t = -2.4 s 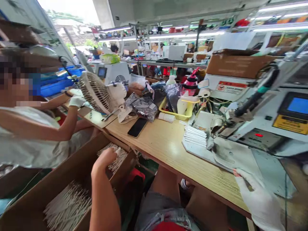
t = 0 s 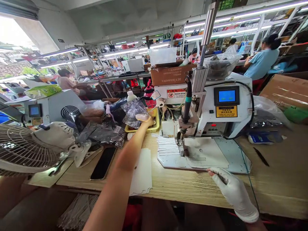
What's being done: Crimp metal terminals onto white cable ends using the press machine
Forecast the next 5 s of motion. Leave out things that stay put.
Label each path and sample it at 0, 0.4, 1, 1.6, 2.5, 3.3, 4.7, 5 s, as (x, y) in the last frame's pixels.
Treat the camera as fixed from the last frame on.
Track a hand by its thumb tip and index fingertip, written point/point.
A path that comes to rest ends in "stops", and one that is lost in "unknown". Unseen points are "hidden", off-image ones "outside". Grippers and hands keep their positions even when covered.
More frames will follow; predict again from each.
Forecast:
white paper card: (141, 171) (141, 171) (141, 170) (153, 180) (152, 187) stops
black pen: hidden hidden (161, 169) (151, 170) (154, 173) hidden (151, 167) (151, 167)
right hand: (212, 173)/(209, 170) (182, 181)/(174, 171) (153, 174)/(152, 167) (141, 172)/(143, 171) (141, 177)/(144, 176) unknown

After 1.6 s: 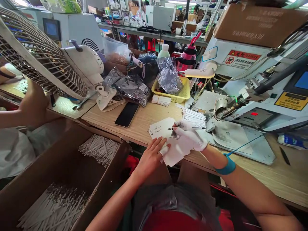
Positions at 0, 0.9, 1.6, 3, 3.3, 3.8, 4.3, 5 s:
black pen: (185, 129) (185, 134) hidden (179, 128) (179, 128) (180, 128) (178, 126) (174, 119)
left hand: (162, 154)/(170, 146) (165, 157)/(171, 149) (166, 157)/(172, 150) (165, 157)/(173, 149) (165, 157)/(172, 149) (166, 157)/(173, 149) (165, 158)/(172, 150) (165, 161)/(165, 165)

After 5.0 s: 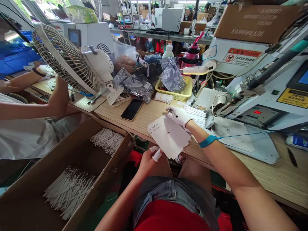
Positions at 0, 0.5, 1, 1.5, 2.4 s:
white paper card: (169, 136) (166, 138) (164, 140) (156, 128) (181, 77)
black pen: (174, 114) (182, 117) (186, 121) (192, 125) (222, 147)
left hand: (162, 150)/(162, 154) (164, 151)/(161, 156) (157, 152)/(156, 149) (149, 144)/(148, 149) (175, 78)/(175, 74)
right hand: (169, 113)/(166, 111) (170, 119)/(170, 113) (174, 121)/(175, 116) (180, 115)/(182, 111) (209, 131)/(206, 126)

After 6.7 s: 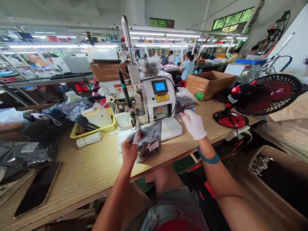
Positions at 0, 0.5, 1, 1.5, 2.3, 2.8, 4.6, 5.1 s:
silvery plastic bag of terminals: (149, 141) (149, 142) (150, 140) (147, 142) (141, 145) (142, 143) (152, 142) (153, 140)
thin black blade: (180, 112) (156, 130) (158, 126) (173, 126) (165, 139) (151, 126) (162, 135) (181, 122)
strip of silvery plastic: hidden hidden hidden hidden hidden hidden outside (129, 148)
left hand: (140, 133)/(141, 133) (143, 133)/(143, 134) (141, 137)/(142, 135) (137, 133)/(136, 132) (55, 184)/(46, 187) (112, 151)/(108, 143) outside/(1, 153) (136, 149)/(130, 141)
right hand: (183, 115)/(180, 114) (161, 133)/(159, 131) (163, 128)/(161, 128) (171, 127)/(170, 127) (168, 143)/(162, 137) (151, 130)/(151, 127) (157, 135)/(156, 137) (156, 148)/(154, 139)

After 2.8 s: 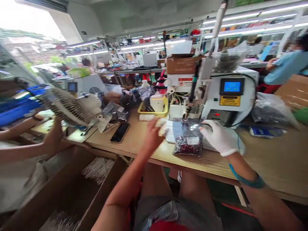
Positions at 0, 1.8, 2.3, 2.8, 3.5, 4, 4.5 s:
silvery plastic bag of terminals: (188, 137) (199, 141) (201, 140) (198, 140) (198, 140) (198, 141) (222, 146)
thin black blade: (204, 124) (217, 140) (252, 137) (284, 135) (254, 140) (265, 142) (265, 142)
strip of silvery plastic: hidden (114, 108) (175, 135) (166, 135) (135, 87) hidden hidden
left hand: (163, 131)/(162, 123) (113, 103)/(121, 105) (182, 139)/(178, 130) (171, 131)/(169, 127) (141, 88)/(141, 88) (169, 125)/(168, 120) (224, 160)/(209, 136)
right hand: (203, 129)/(203, 126) (210, 137)/(207, 139) (204, 149)/(202, 139) (278, 136)/(276, 136) (247, 138)/(248, 134) (202, 155)/(202, 140) (224, 149)/(223, 142)

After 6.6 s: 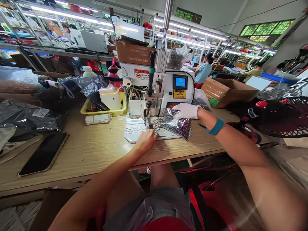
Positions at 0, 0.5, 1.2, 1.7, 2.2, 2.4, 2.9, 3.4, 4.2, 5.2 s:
silvery plastic bag of terminals: (177, 123) (173, 122) (177, 121) (178, 125) (175, 128) (172, 131) (144, 143) (146, 143) (165, 132) (178, 126)
left hand: (153, 138)/(154, 139) (153, 137)/(153, 139) (152, 137)/(153, 139) (153, 137)/(153, 139) (152, 136)/(154, 137) (156, 143)/(158, 129) (148, 147)/(137, 134) (149, 155)/(140, 136) (171, 145)/(163, 131) (176, 128)/(174, 127)
right hand: (176, 118)/(176, 116) (173, 117)/(173, 115) (174, 113)/(173, 111) (177, 118)/(175, 116) (184, 125)/(184, 123) (181, 131)/(182, 129) (178, 133)/(175, 129) (159, 121)/(159, 117) (170, 147)/(165, 138) (183, 129)/(181, 124)

